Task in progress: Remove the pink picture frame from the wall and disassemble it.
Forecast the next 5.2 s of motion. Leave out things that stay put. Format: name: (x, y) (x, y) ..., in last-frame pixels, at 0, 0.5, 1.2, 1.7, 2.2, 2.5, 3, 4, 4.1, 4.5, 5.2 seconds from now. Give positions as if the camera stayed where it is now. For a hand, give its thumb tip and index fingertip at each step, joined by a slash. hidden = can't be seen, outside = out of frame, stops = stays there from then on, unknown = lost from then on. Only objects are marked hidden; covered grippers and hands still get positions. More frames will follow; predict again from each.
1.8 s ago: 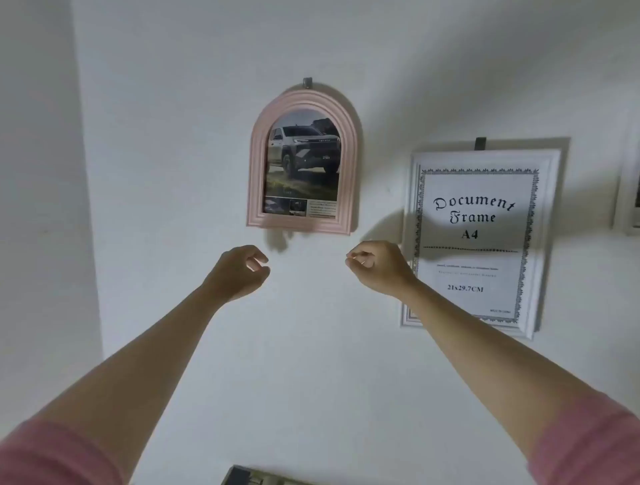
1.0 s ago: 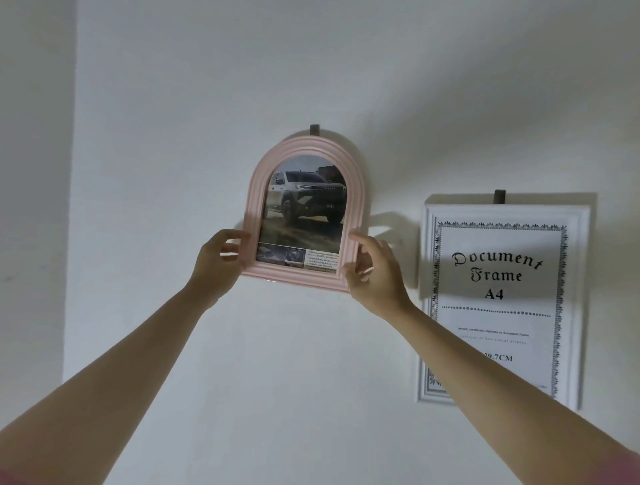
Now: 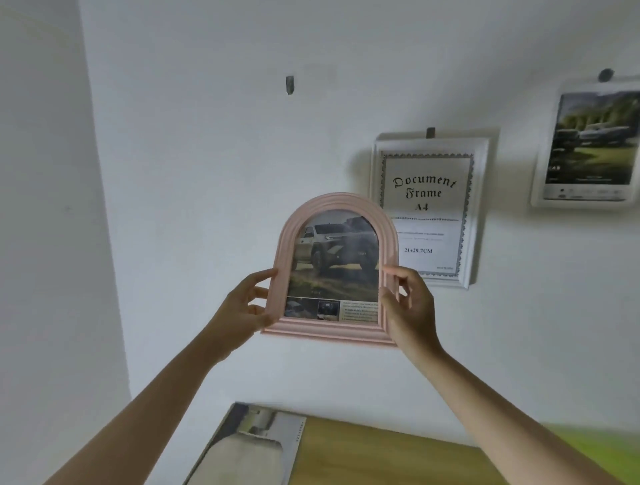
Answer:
pink arched picture frame: (333, 270) outside outside outside outside outside outside outside outside outside outside
arched white truck picture with dashboard print on reverse: (333, 268) outside outside hidden hidden hidden hidden hidden hidden hidden hidden
left hand: (282, 318)/(280, 273) outside outside outside outside outside outside outside outside outside outside
right hand: (382, 291)/(382, 272) outside outside outside outside outside outside outside outside/(347, 479) outside outside

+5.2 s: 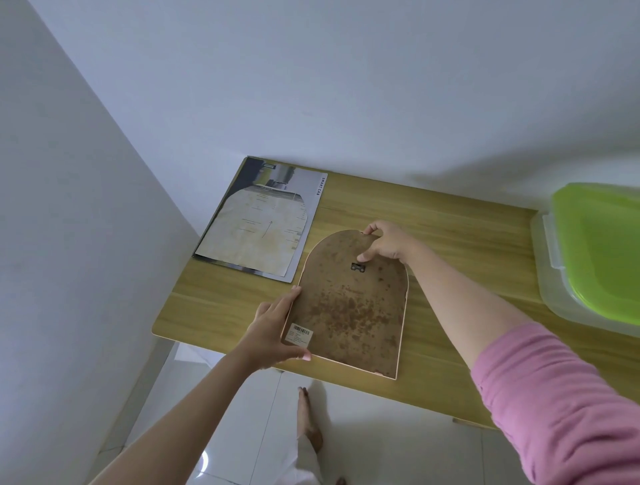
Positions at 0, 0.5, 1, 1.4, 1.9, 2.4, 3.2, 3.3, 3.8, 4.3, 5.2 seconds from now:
brown arched backing board: (349, 304) (350, 304) (350, 301) (351, 301) (347, 295) (391, 255) (466, 269) stops
left hand: (314, 358)/(298, 284) (314, 358)/(298, 283) (314, 356)/(304, 285) (314, 354)/(305, 288) (312, 353)/(300, 283) (353, 305)/(350, 241) (445, 310)/(423, 278) (444, 310)/(423, 281) (382, 289)/(373, 274) (312, 321)/(300, 277) (311, 324)/(301, 280)
right hand: (354, 262)/(361, 238) (357, 260)/(364, 237) (357, 251)/(362, 228) (373, 248)/(381, 227) (378, 329)/(393, 299) (415, 298)/(434, 271) (493, 309)/(502, 285) (494, 310)/(503, 286) (450, 294)/(454, 270) (355, 282)/(381, 250) (358, 285)/(377, 254)

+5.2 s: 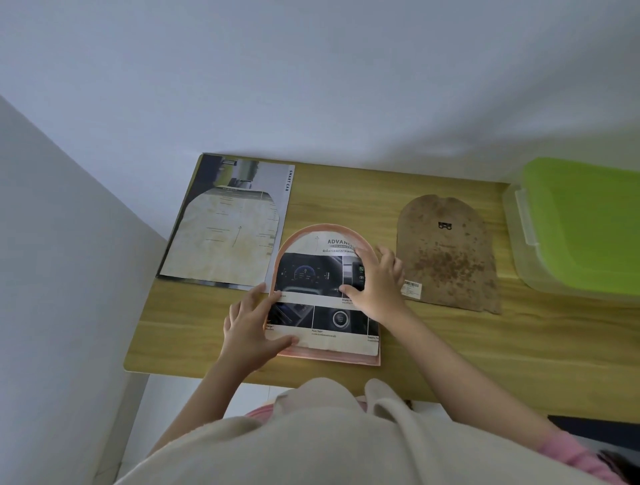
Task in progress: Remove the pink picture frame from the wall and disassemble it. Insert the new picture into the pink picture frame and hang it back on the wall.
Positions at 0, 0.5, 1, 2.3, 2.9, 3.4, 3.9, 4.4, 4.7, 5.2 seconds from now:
arched white truck picture with dashboard print on reverse: (324, 294) (324, 294) (328, 292) (576, 356) (570, 348) (580, 350) stops
left hand: (297, 335)/(280, 289) (297, 336)/(281, 290) (300, 336)/(285, 289) (560, 384)/(542, 344) (554, 376)/(536, 344) (296, 337)/(296, 327) (191, 274)/(176, 257) (196, 268)/(174, 241) stops
right hand: (341, 285)/(357, 250) (355, 290)/(356, 272) (369, 304)/(359, 287) (625, 384)/(626, 356) (623, 368)/(632, 345) (377, 319)/(378, 300) (255, 234)/(263, 215) (240, 230)/(256, 195) (236, 234)/(252, 191) (236, 233)/(247, 196)

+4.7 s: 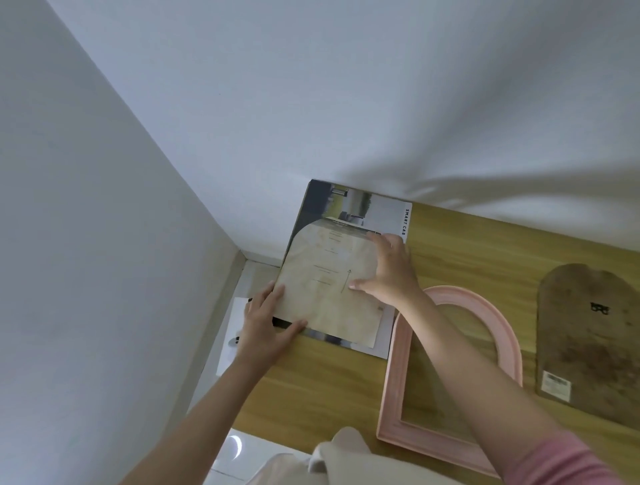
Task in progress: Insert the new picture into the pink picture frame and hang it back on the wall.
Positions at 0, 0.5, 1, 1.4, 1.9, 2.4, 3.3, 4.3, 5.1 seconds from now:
brown arched backing board: (595, 345) (595, 345) (595, 345) (595, 345) (595, 345) (595, 345) (595, 345) (601, 350) (500, 393)
arched dark truck picture with cream reverse: (330, 281) (330, 279) (333, 280) (352, 295) (457, 381) (448, 375) (445, 372) (410, 353) (410, 353)
left hand: (306, 319)/(281, 281) (306, 319)/(280, 283) (306, 321)/(281, 285) (296, 329)/(300, 308) (409, 412)/(400, 379) (401, 414)/(395, 380) (401, 413)/(392, 384) (579, 392)/(558, 354) (451, 440)/(462, 408)
right hand: (348, 282)/(367, 234) (353, 285)/(365, 241) (362, 308)/(358, 282) (398, 332)/(392, 300) (507, 423)/(519, 395) (492, 436)/(500, 398) (493, 437)/(501, 397) outside (557, 442)/(575, 404)

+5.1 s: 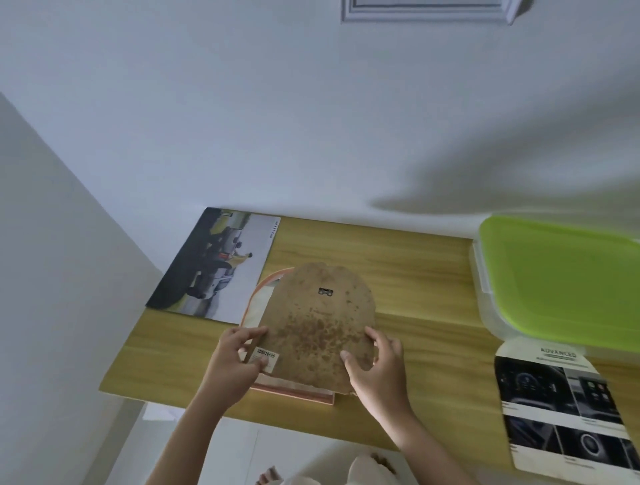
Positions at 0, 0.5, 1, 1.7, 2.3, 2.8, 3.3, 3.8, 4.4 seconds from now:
pink arched picture frame: (285, 340) (285, 340) (285, 340) (285, 340) (285, 340) (285, 340) (285, 340) (285, 340) (298, 330)
brown arched backing board: (317, 329) (287, 331) (291, 331) (293, 330) (292, 330) (295, 329) (299, 328) stops
left hand: (267, 360)/(270, 330) (240, 361)/(240, 337) (239, 366)/(243, 344) (239, 369)/(245, 345) (238, 351)/(252, 328) (236, 354)/(255, 323) (247, 360)/(259, 320) (254, 365)/(268, 321) (251, 371)/(267, 301)
right hand: (344, 350)/(364, 326) (310, 358)/(333, 340) (321, 375)/(336, 352) (319, 379)/(334, 355) (321, 384)/(335, 353) (313, 377)/(338, 330) (319, 384)/(344, 337) (322, 387)/(342, 337) (327, 341)/(343, 308)

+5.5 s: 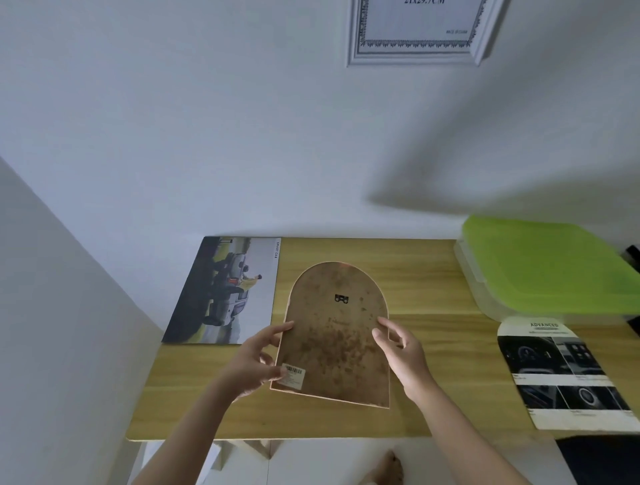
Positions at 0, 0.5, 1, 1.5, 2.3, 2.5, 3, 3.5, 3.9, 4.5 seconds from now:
pink arched picture frame: (334, 337) (337, 275) (333, 229) (293, 177) (229, 11) outside outside outside outside outside
brown arched backing board: (334, 336) (338, 274) hidden hidden hidden hidden hidden hidden hidden hidden
arched dark truck picture with cream reverse: hidden hidden hidden (292, 173) (226, 2) outside outside outside outside outside
left hand: (287, 373)/(296, 327) (296, 321)/(289, 271) (314, 289)/(311, 254) (276, 253)/(268, 222) (172, 83)/(157, 35) outside outside outside outside outside
right hand: (372, 330)/(376, 317) (352, 288)/(362, 257) (322, 231)/(356, 168) (342, 220)/(363, 166) (317, 19)/outside outside outside outside outside outside

